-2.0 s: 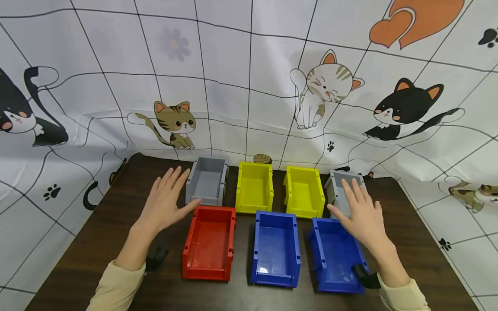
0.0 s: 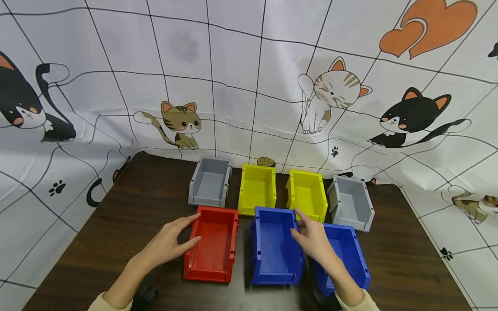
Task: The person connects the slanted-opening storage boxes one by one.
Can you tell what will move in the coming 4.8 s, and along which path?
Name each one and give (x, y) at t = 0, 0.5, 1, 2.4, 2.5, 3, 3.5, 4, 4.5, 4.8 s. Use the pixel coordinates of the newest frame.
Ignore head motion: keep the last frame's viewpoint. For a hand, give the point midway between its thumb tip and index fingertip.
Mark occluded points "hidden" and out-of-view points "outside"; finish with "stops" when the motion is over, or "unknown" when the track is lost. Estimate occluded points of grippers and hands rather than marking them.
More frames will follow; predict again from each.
blue storage box: (277, 246) (267, 238) (263, 239) (262, 242) (262, 242) (261, 242) (260, 242) stops
right hand: (289, 219) (279, 210) (276, 212) (278, 217) (278, 217) (277, 217) (275, 216) (269, 210) (235, 224) (233, 225)

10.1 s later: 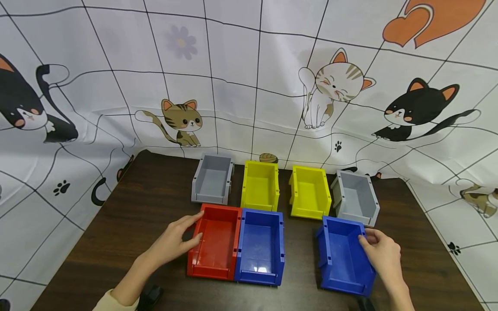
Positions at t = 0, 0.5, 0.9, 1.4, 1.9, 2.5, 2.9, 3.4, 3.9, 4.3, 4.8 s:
blue storage box: (346, 256) (343, 256) (334, 251) (325, 246) (317, 243) (314, 242) (314, 243) (312, 244) (311, 245) (311, 245) hidden
right hand: (360, 234) (356, 232) (346, 227) (337, 221) (330, 217) (327, 217) (326, 220) (325, 218) (286, 219) (283, 219) unknown

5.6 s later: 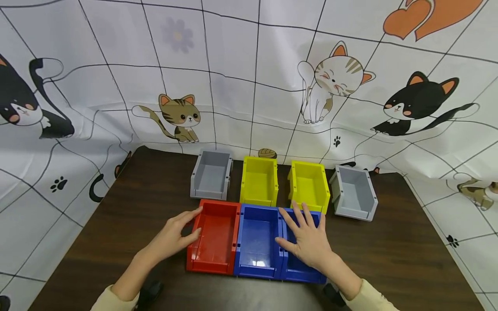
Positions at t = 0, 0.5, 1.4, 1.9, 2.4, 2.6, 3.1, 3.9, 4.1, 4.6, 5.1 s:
gray storage box: (353, 193) (353, 193) (353, 193) (353, 193) (353, 193) (353, 193) (353, 193) (361, 198) (362, 200) (358, 206) (359, 218)

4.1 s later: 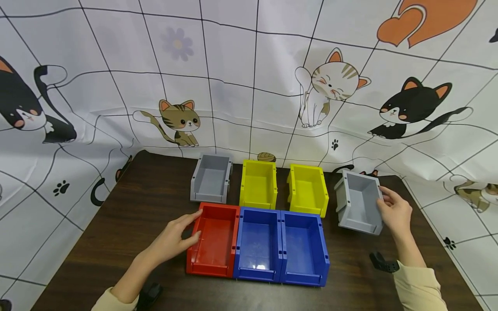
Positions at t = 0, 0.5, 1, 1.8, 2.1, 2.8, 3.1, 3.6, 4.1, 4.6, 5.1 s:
gray storage box: (360, 202) (355, 208) (357, 220) (354, 240) (354, 243) (353, 245) (353, 245) (352, 245) (352, 245) (345, 250) (345, 251)
right hand: (376, 193) (372, 198) (373, 207) (370, 226) (370, 228) (368, 229) (365, 226) (328, 220) (327, 222) (316, 230) (330, 212)

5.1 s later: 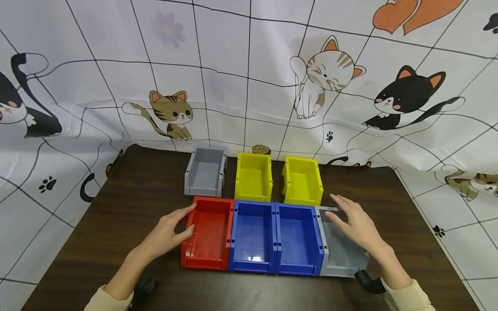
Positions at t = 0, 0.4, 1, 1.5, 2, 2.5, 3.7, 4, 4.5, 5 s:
red storage box: (208, 233) (208, 233) (208, 233) (198, 231) (190, 229) (185, 228) stops
blue storage box: (253, 236) (253, 236) (253, 236) (243, 234) (235, 233) (230, 232) stops
blue storage box: (298, 238) (298, 238) (298, 238) (287, 238) (279, 237) (274, 236) stops
gray storage box: (342, 242) (342, 242) (342, 242) (331, 241) (322, 239) (317, 238) stops
yellow storage box: (303, 181) (303, 181) (303, 181) (303, 181) (303, 182) (303, 181) (339, 176) (351, 180) (367, 201) (372, 222)
left hand: (193, 215) (193, 215) (190, 214) (183, 212) (174, 211) (169, 209) stops
right hand: (325, 204) (328, 180) (323, 164) (317, 162) (314, 165) (314, 170) (352, 163) (364, 167) (381, 185) (384, 203)

